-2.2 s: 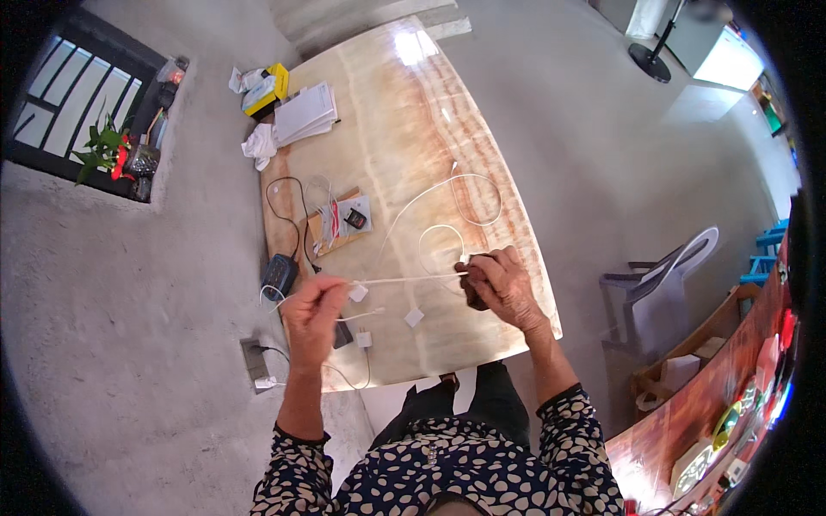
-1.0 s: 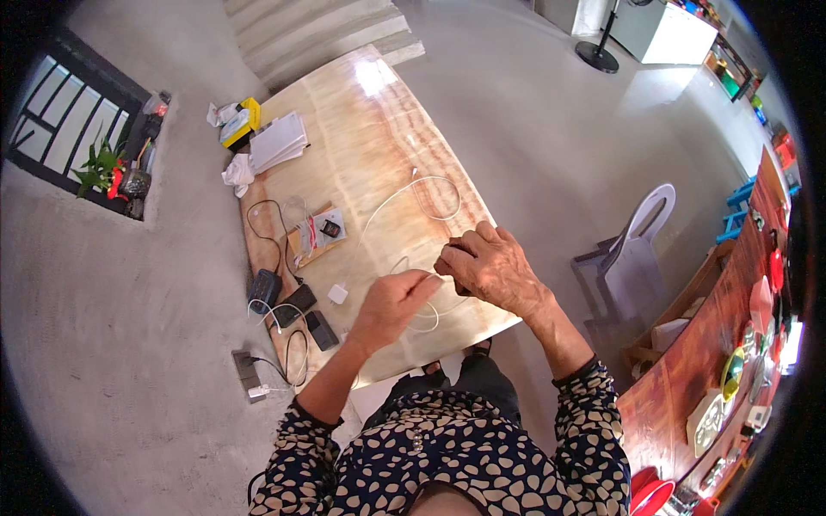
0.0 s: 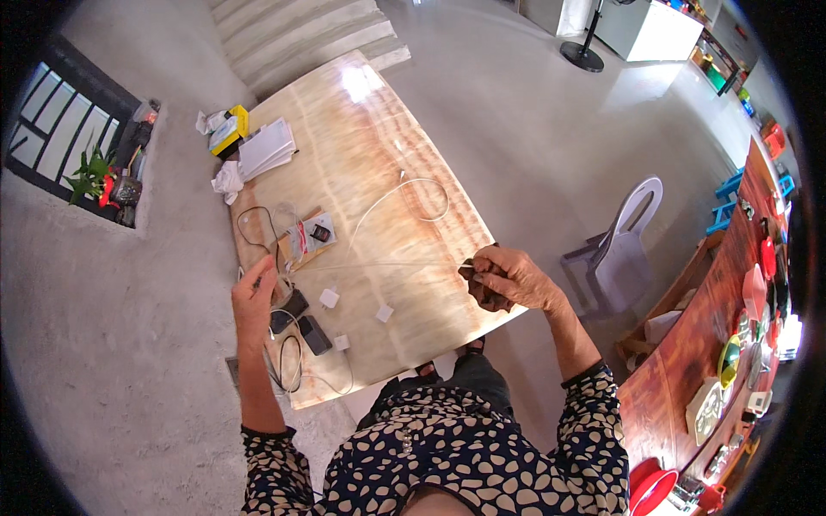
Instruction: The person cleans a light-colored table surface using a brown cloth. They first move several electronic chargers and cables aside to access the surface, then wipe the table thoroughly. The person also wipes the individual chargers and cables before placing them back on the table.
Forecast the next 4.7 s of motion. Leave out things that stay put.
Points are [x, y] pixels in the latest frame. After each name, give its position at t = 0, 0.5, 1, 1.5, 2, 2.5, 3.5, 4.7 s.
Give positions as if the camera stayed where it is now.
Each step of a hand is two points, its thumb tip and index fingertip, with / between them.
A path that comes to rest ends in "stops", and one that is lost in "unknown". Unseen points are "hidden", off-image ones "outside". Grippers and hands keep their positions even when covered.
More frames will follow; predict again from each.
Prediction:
brown cloth: [487, 284] [454, 264] [440, 307] [449, 279] [490, 265] [415, 318] [499, 329] [491, 319]
white USB cable: [348, 266] [448, 337] [416, 302] [407, 305] [428, 307] [441, 248] [385, 323] [422, 320]
left hand: [273, 271]/[271, 260] [413, 300]/[422, 294] [406, 298]/[418, 298] [391, 289]/[405, 295] [380, 277]/[394, 286] [338, 253]/[352, 252] [404, 333]/[396, 335] [422, 290]/[408, 270]
right hand: [479, 276]/[475, 270] [465, 248]/[453, 245] [438, 307]/[430, 274] [456, 288]/[450, 259] [517, 244]/[502, 236] [417, 324]/[417, 301] [504, 313]/[504, 302] [492, 307]/[493, 300]

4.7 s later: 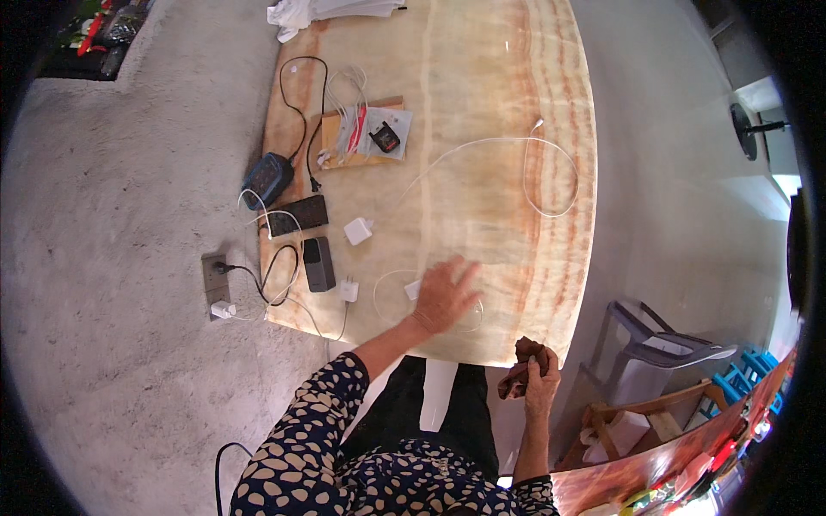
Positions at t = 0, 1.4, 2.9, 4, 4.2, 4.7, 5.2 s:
brown cloth: [521, 369] [488, 340] [515, 492] [637, 476] [618, 474] [611, 489] [510, 446]
large white charger with white cable: [357, 231] hidden outside [613, 491] [607, 481] outside [433, 502]
left hand: [474, 294]/[473, 263] [472, 290]/[517, 290] [457, 495]/[512, 462] [645, 423]/[668, 411] [619, 411]/[639, 423] [558, 500]/[579, 467] [469, 466]/[465, 444]
right hand: [532, 359]/[538, 348] [466, 363]/[489, 337] [564, 498]/[579, 469] [613, 478]/[660, 470] [567, 484]/[598, 499] [572, 501]/[600, 495] [497, 449]/[521, 449]

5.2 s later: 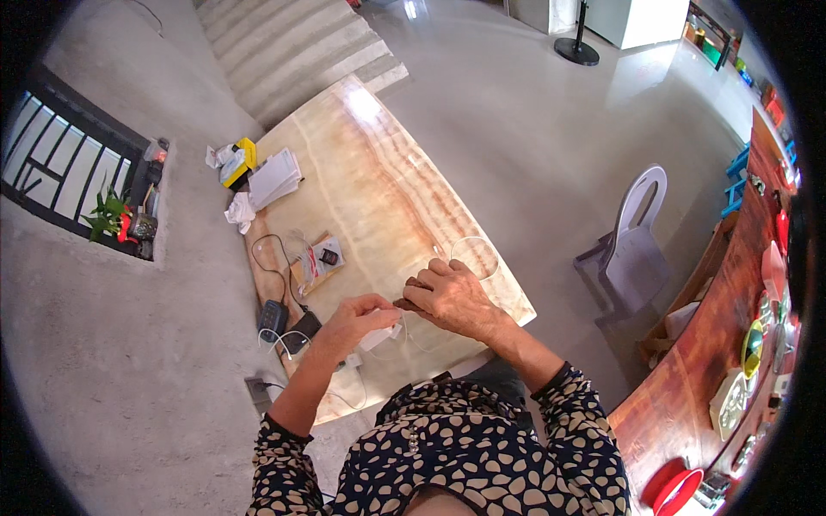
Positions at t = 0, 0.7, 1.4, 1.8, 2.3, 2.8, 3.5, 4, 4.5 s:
brown cloth: [410, 297] [517, 241] [428, 294] [484, 275] [521, 275] [430, 295] [471, 333] [465, 342] [461, 354]
large white charger with white cable: [377, 335] [236, 382] [348, 341] [294, 357] [267, 357] [289, 369] [278, 313] [310, 314] [328, 315]
left hand: [395, 318]/[395, 317] [234, 368]/[239, 369] [396, 302]/[415, 293] [327, 315]/[361, 315] [298, 326]/[318, 323] [395, 364]/[407, 353] [338, 321]/[328, 318] [348, 341]/[338, 327] [359, 343]/[351, 329]
right hand: [410, 306]/[418, 294] [511, 239]/[515, 231] [427, 297]/[437, 288] [468, 271]/[476, 264] [512, 254]/[506, 246] [435, 283]/[426, 275] [474, 308]/[470, 310] [468, 319]/[466, 318] [463, 334]/[459, 336]

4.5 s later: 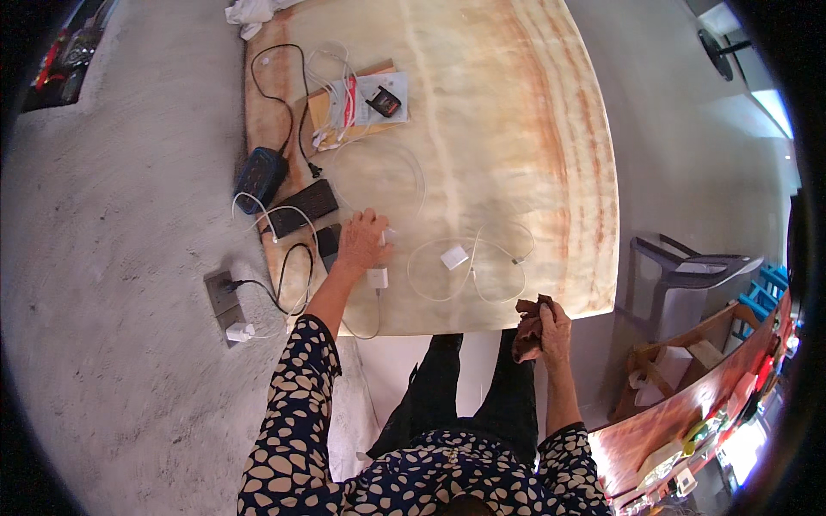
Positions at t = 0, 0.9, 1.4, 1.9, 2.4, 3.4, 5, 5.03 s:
brown cloth: [529, 328] [536, 333] [538, 328] [544, 331] [539, 326] [534, 270] [476, 145] [477, 140]
white USB cable: [475, 263] [475, 263] [475, 263] [498, 264] [388, 187] [362, 168] stops
large white charger with white cable: [382, 237] [377, 228] [374, 221] stops
small white charger plug: [454, 257] [454, 257] [470, 274] [483, 290] [368, 206] [376, 166] stops
left hand: [389, 248]/[384, 225] [404, 233]/[391, 194] [473, 276]/[466, 246] [475, 263]/[467, 256] [374, 208]/[370, 201] [444, 264]/[438, 240] [467, 302]/[445, 284] [466, 302]/[444, 284]
right hand: [544, 305]/[534, 300] [553, 313]/[547, 308] [554, 307]/[547, 303] [560, 309]/[552, 305] [553, 303]/[544, 302] [544, 265]/[541, 251] [450, 147]/[446, 121] [448, 143]/[444, 118]

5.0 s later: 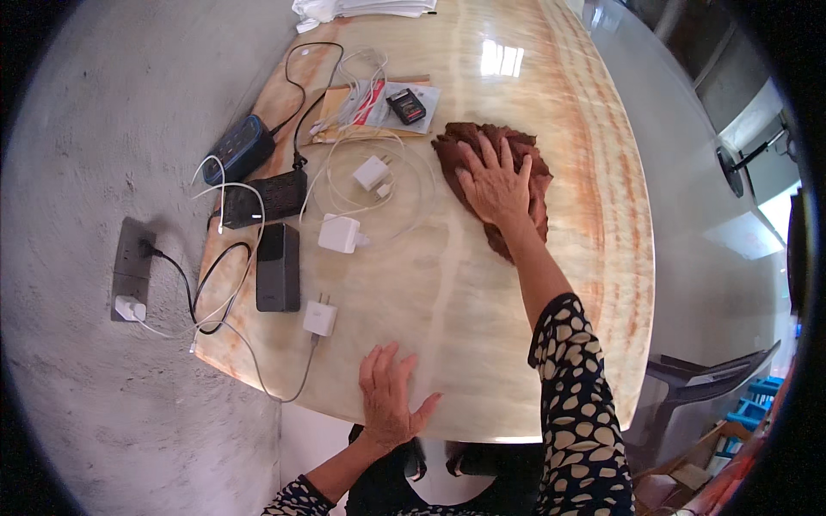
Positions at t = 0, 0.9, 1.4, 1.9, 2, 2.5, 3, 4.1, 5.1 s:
brown cloth: [493, 184] [407, 317] [377, 364] [324, 366] [367, 372] [502, 245] [556, 374] [610, 369] [580, 389]
white charger with grey cable: [319, 319] [319, 319] [313, 298] [308, 292] [309, 291] [314, 302] stops
left hand: [432, 392]/[408, 358] [333, 358]/[320, 348] [282, 315]/[273, 314] [273, 310]/[265, 309] [275, 317]/[267, 311] [422, 336]/[419, 302] [472, 370]/[486, 324] [471, 360]/[480, 319] [462, 367]/[474, 325]
right hand: [458, 180]/[461, 150] [384, 341]/[371, 306] [357, 389]/[338, 362] [308, 395]/[288, 371] [348, 404]/[328, 379] [474, 257]/[476, 223] [542, 398]/[535, 372] [595, 386]/[613, 359] [563, 421]/[569, 393]

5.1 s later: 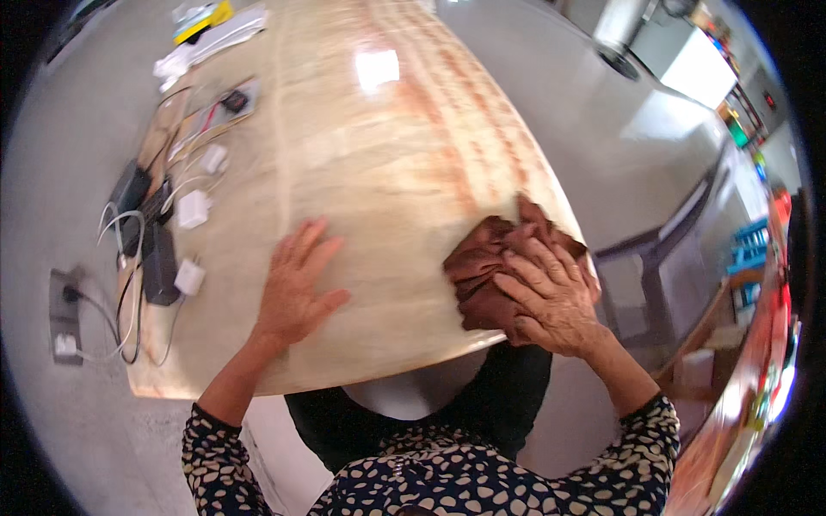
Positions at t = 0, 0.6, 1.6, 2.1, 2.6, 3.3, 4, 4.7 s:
brown cloth: [510, 273] [344, 196] [298, 308] [297, 337] [227, 366] [168, 388] [226, 389] [327, 366]
left hand: [345, 293]/[334, 242] [356, 290]/[318, 219] [319, 313]/[270, 257] [337, 358]/[308, 334] [222, 381]/[201, 372] [165, 397]/[157, 390] [224, 370]/[217, 372] [368, 349]/[354, 341]
right hand: [513, 322]/[496, 283] [322, 219]/[302, 189] [304, 339]/[273, 314] [381, 358]/[339, 334] [364, 361]/[334, 317] [376, 354]/[333, 321] [375, 357]/[329, 325] [362, 364]/[325, 332]

